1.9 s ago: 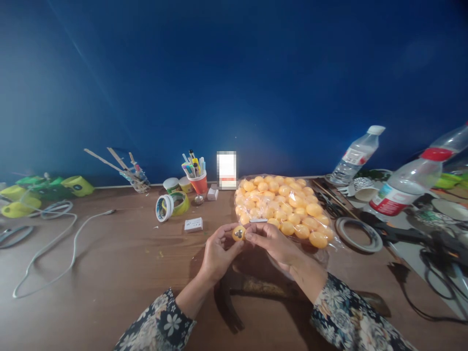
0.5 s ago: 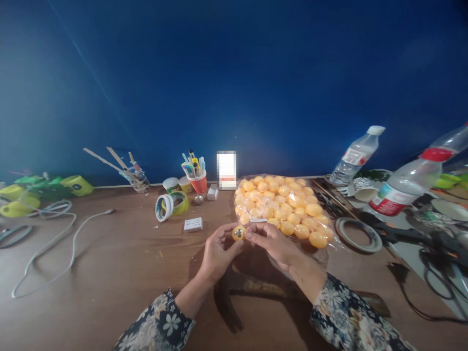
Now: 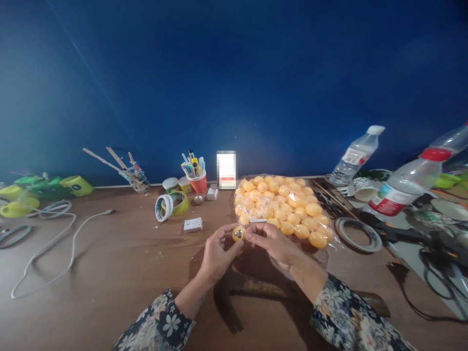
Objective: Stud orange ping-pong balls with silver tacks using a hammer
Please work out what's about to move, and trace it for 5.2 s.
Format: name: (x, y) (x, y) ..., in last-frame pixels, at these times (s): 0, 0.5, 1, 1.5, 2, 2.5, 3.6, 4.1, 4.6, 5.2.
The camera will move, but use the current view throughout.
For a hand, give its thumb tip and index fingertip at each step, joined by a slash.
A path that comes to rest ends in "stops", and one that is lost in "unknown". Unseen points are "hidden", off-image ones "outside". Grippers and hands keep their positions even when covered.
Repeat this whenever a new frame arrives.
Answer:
left hand: (244, 241)/(240, 227) (244, 242)/(240, 227) (244, 243)/(240, 228) (245, 244)/(241, 228) (246, 244)/(242, 229) (243, 241)/(240, 224) (238, 238)/(238, 228) (239, 235)/(229, 223) (240, 238)/(234, 225) (241, 236)/(234, 225)
right hand: (244, 235)/(247, 239) (245, 236)/(249, 240) (244, 236)/(248, 242) (243, 237)/(249, 243) (242, 236)/(250, 240) (244, 233)/(243, 227) (239, 239)/(237, 228) (259, 219)/(257, 223) (256, 235)/(253, 239) (253, 238)/(253, 241)

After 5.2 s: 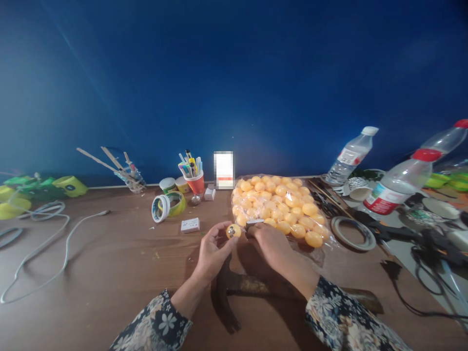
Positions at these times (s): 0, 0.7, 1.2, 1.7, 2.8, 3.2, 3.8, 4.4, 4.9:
orange ping-pong ball studded with tacks: (233, 232) (233, 227) (235, 225) (238, 223) (235, 233) stops
right hand: (251, 238)/(251, 241) (253, 233)/(245, 231) (253, 234)/(249, 233) (257, 229)/(254, 231) (246, 230)/(245, 232) (247, 232)/(247, 232) (244, 232)/(243, 234) (244, 233)/(243, 235) (242, 235)/(243, 236)

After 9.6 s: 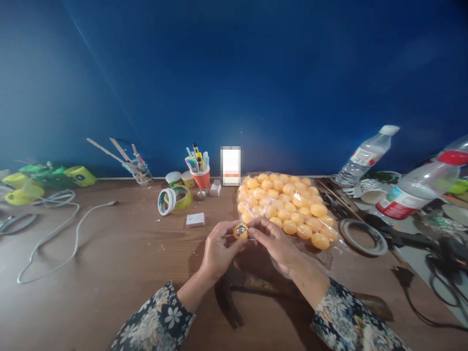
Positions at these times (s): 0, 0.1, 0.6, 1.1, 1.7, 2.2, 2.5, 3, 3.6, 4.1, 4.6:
orange ping-pong ball studded with tacks: (241, 232) (241, 233) (242, 232) (242, 233) (241, 232) (242, 233) (241, 234) (242, 234) (241, 231) (241, 230) (234, 225)
left hand: (247, 239)/(241, 225) (247, 239)/(241, 226) (245, 240)/(244, 224) (244, 240)/(243, 229) (241, 237)/(243, 226) (241, 236)/(243, 230) (245, 242)/(241, 224) (245, 241)/(242, 227) (245, 240)/(241, 223) (241, 240)/(241, 224) (236, 233)/(232, 221)
right hand: (248, 229)/(249, 230) (247, 231)/(248, 229) (246, 230)/(246, 227) (246, 230)/(244, 227) (246, 229)/(246, 229) (245, 231)/(246, 229) (246, 230)/(247, 228) (246, 229)/(244, 230) (247, 229)/(244, 227) (245, 232)/(245, 224) (261, 217)/(258, 217)

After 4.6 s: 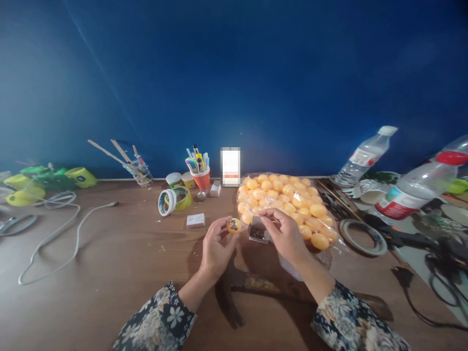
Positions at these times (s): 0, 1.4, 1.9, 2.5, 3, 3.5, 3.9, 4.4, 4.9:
right hand: (261, 217)/(258, 218) (262, 234)/(259, 238) (261, 233)/(261, 238) (257, 229)/(252, 233) (257, 228)/(252, 228) (250, 227)/(251, 230) stops

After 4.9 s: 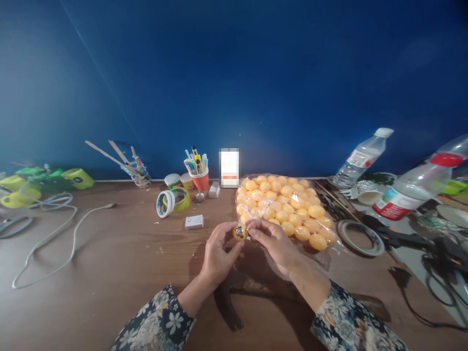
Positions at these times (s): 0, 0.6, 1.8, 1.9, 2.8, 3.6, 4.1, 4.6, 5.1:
right hand: (248, 231)/(250, 233) (248, 232)/(250, 236) (246, 234)/(250, 238) (247, 234)/(250, 239) (247, 234)/(247, 238) (249, 238)/(253, 242) (248, 238)/(251, 240) (246, 233)/(247, 229) (243, 238)/(242, 236)

